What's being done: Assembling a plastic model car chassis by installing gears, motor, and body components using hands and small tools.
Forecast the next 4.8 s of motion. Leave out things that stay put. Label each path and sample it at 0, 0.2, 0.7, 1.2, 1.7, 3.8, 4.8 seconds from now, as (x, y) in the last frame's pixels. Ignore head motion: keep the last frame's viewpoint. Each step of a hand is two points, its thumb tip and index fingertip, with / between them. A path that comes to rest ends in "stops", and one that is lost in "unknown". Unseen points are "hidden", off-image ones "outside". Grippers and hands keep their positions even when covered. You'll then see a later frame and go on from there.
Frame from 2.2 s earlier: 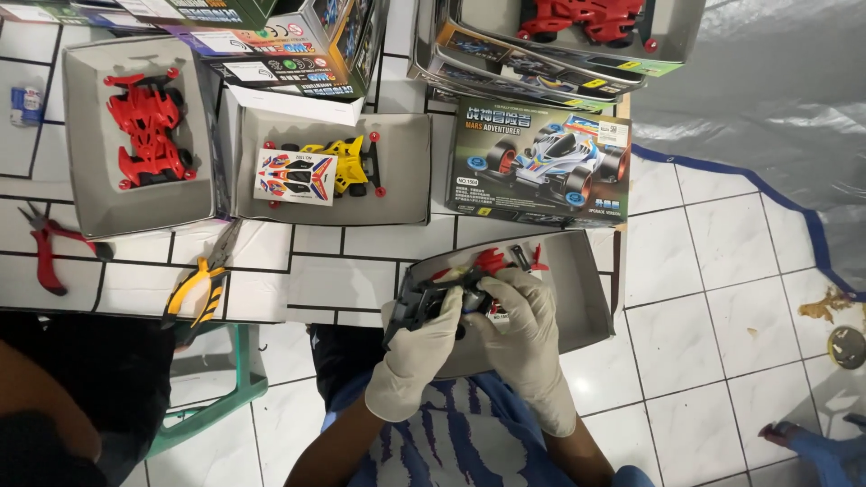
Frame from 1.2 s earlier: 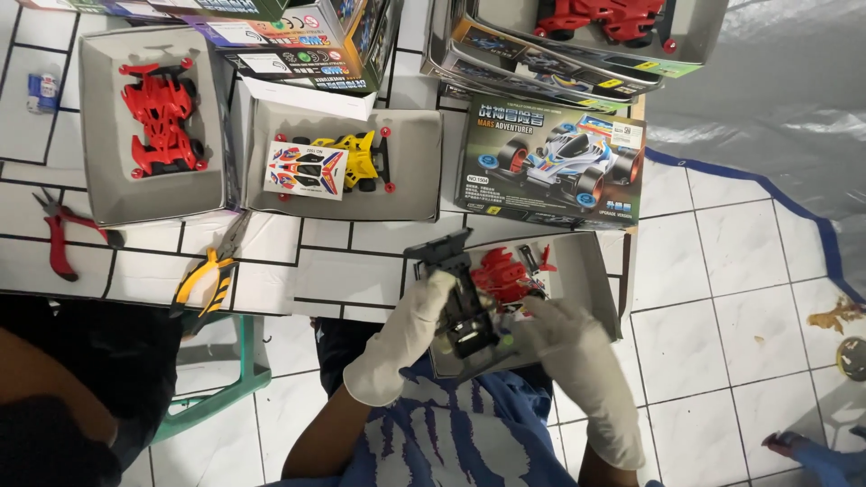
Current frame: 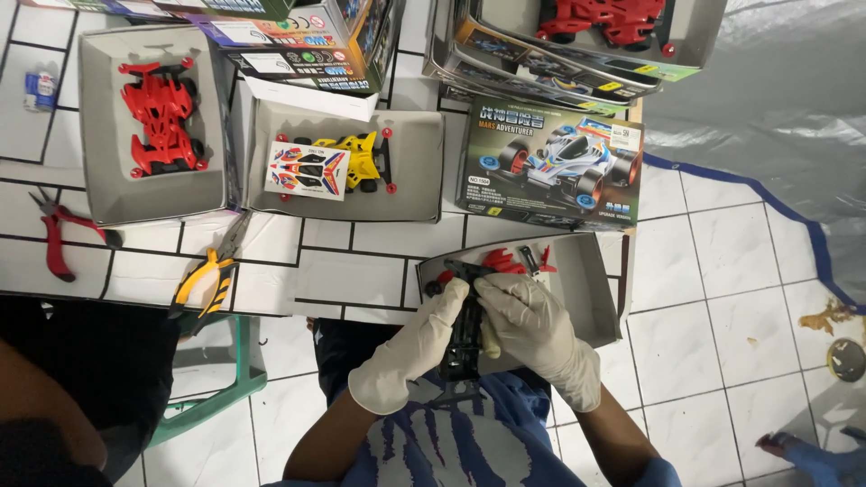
black car chassis: (463, 325) (460, 324) (451, 309) (468, 317) (465, 310) (465, 294) (460, 294)
left hand: (444, 306)/(455, 286) (439, 303)/(447, 282) (433, 297)/(423, 275) (460, 309)/(454, 285) (464, 302)/(465, 280) (433, 273)/(433, 271) (434, 290)/(420, 290)
right hand: (488, 297)/(486, 288) (487, 294)/(485, 291) (519, 300)/(521, 290) (481, 288)/(481, 286) (492, 296)/(493, 293) (480, 329)/(479, 318) (459, 319)/(460, 316)

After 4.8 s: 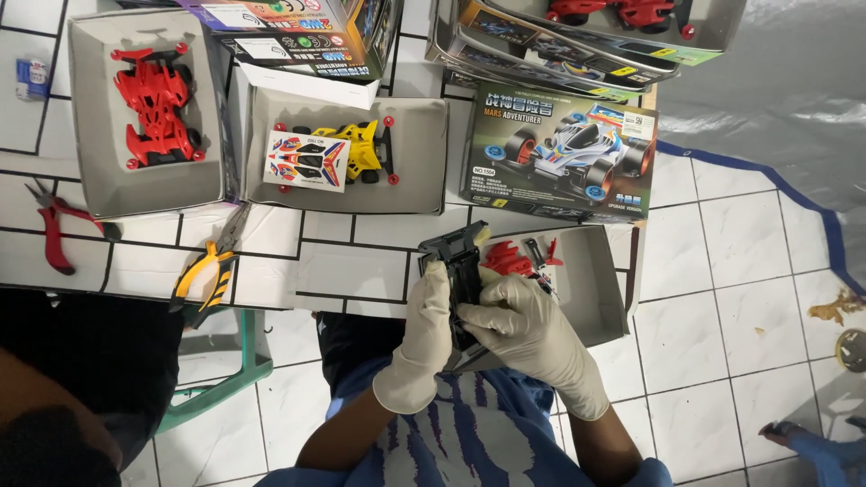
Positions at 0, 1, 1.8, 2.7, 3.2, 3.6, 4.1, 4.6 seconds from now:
black car chassis: (464, 287) (464, 288) (458, 288) (498, 316) (492, 327) stops
small silver and blue motor: hidden hidden hidden (578, 293) (506, 311) (434, 300) (459, 293) (499, 307)
left hand: (437, 282)/(423, 283) (439, 264)/(429, 264) (446, 255)/(449, 233) (457, 304)/(471, 279) (513, 333)/(503, 276) (446, 306)/(434, 294) (473, 287)/(463, 276) (159, 234)/(136, 314)
right hand: (463, 315)/(463, 312) (466, 321)/(466, 317) (553, 322)/(552, 305) (585, 285)/(578, 284) (521, 301)/(514, 298) (433, 265)/(436, 262) (456, 303)/(451, 285) (503, 310)/(498, 293)

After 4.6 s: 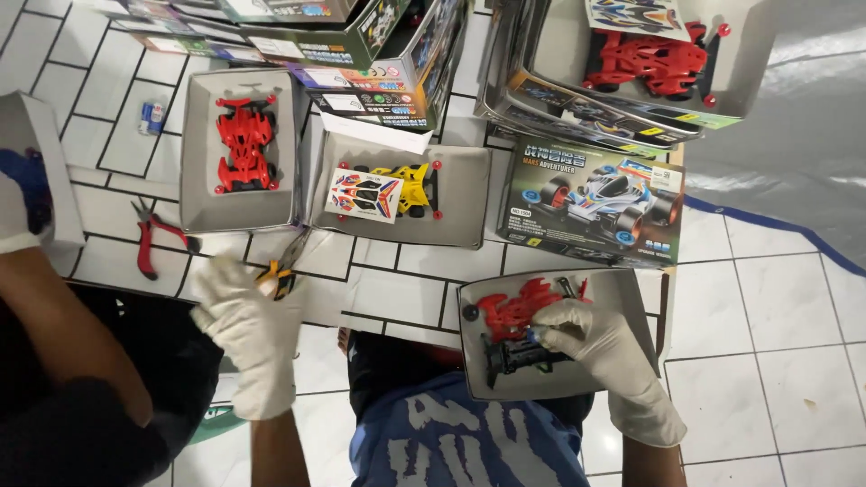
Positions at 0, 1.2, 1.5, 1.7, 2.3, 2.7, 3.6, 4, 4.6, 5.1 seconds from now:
yellow and black pliers: (280, 271) (518, 310) (522, 308) (546, 315) (602, 336) (596, 336) (561, 339) (558, 343) (571, 367) (561, 362)
small silver and blue motor: (537, 334) hidden hidden hidden (517, 308) (507, 302) (524, 309) (517, 311) (532, 330) (530, 321)
left hand: (245, 246)/(220, 312) (533, 328)/(533, 313) (539, 317)/(539, 311) (560, 337)/(552, 322) (518, 315)/(539, 250) (522, 302)/(526, 286) (545, 324)/(543, 304) (535, 323)/(529, 309) (547, 344)/(536, 333) (541, 327)/(530, 320)
right hand: (541, 337)/(537, 321) (561, 328)/(536, 315) (544, 337)/(559, 330) (537, 364)/(558, 358) (576, 352)/(582, 355) (584, 360)/(569, 357) (585, 368)/(557, 324) (597, 391)/(558, 339) (608, 421)/(568, 369) (595, 420)/(551, 366)

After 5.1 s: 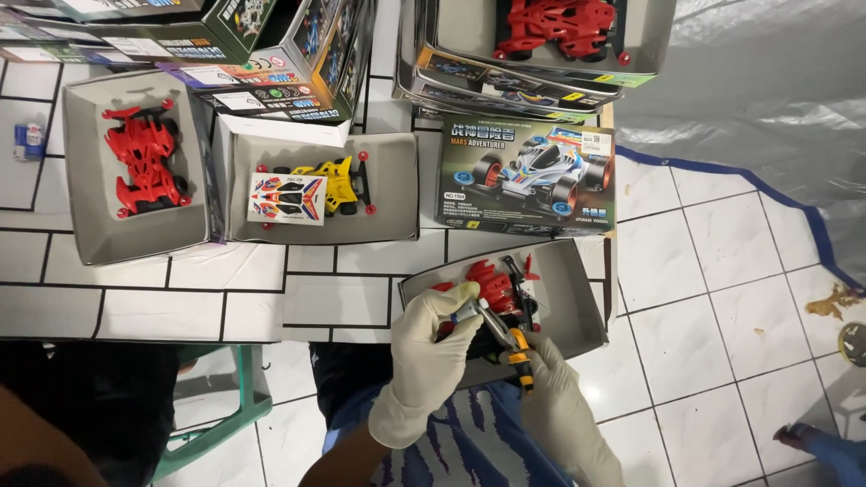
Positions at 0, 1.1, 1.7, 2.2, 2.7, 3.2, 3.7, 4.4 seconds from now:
yellow and black pliers: (511, 344) (563, 328) (553, 334) (540, 317) (543, 313) (555, 300) (486, 304) (202, 331)
small silver and blue motor: (468, 311) (458, 289) (454, 269) stops
left hand: (478, 317)/(464, 313) (445, 316)/(467, 284) (226, 326)/(217, 323) (216, 338)/(176, 344) (248, 320)/(217, 310) (469, 322)/(487, 260) (479, 322)/(490, 284) (209, 317)/(185, 320)
right hand: (549, 395)/(502, 349) (568, 359)/(555, 344) (551, 356)/(543, 338) (542, 338)/(544, 335) (535, 331)/(538, 330) (549, 322)/(547, 309) (474, 382)/(472, 317) (587, 314)/(573, 302)

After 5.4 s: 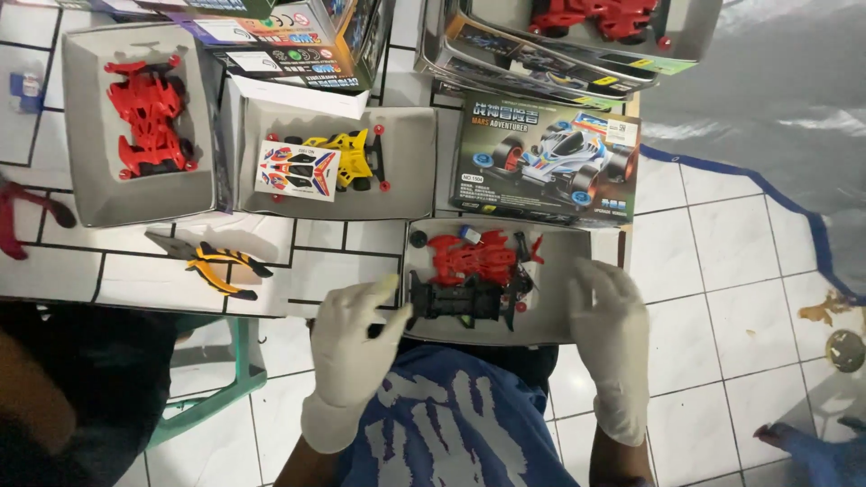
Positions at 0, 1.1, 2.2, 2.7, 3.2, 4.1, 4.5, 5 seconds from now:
small black wheel with axle: (524, 284) (531, 278) (489, 295) (492, 300) (488, 299) (491, 310) (501, 303) (498, 303)
left hand: (405, 304)/(391, 279) (435, 272)/(440, 258) (495, 303)/(492, 279) (491, 316)/(484, 297) (485, 302)/(482, 280) (486, 305)/(477, 306) (489, 310)/(499, 282) (507, 316)/(505, 292)
right hand: (566, 285)/(573, 262) (540, 277)/(532, 266) (485, 305)/(489, 283) (496, 304)/(499, 290) (487, 307)/(497, 293) (492, 315)/(498, 322) (513, 297)/(516, 293) (494, 311)/(507, 302)

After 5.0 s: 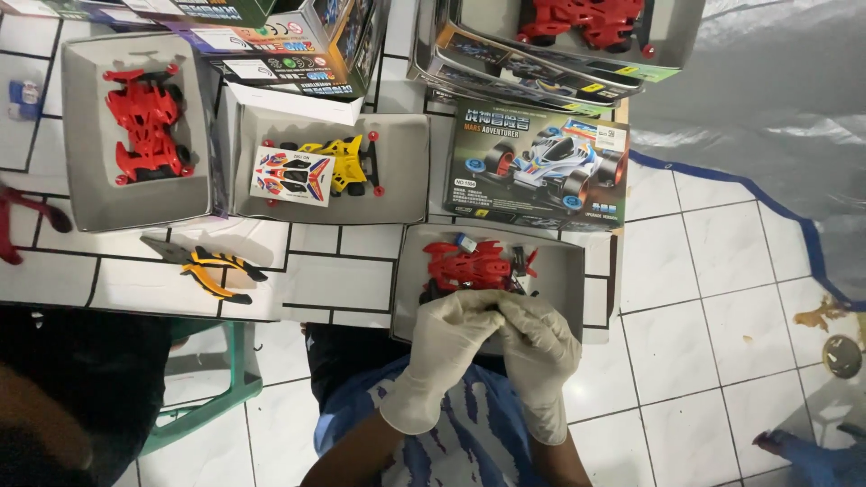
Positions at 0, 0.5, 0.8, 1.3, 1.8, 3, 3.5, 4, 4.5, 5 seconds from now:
black car chassis: (467, 295) (467, 295) (467, 295) (467, 295) (487, 313) (475, 291) (484, 295) (489, 284) (469, 289) (431, 285)
small black wheel with axle: (494, 307) (492, 307) (492, 309) hidden hidden (550, 286) (589, 288) (496, 346) (488, 345) (541, 330)
left hand: (503, 319)/(501, 296) (505, 317)/(507, 297) (485, 304)/(492, 290) (444, 307)/(455, 261) (451, 315)/(452, 293) (442, 306)/(459, 287) (461, 317)/(464, 296) (456, 314)/(445, 294) (460, 325)/(446, 315) (415, 306)/(403, 276)
right hand: (490, 314)/(502, 305) (495, 323)/(507, 322) (502, 313)/(507, 312) (554, 318)/(527, 304) (522, 295)/(518, 290) (532, 282)/(533, 267) (603, 293)/(592, 285) (478, 329)/(479, 326) (487, 327)/(473, 325) (519, 321)/(528, 306)

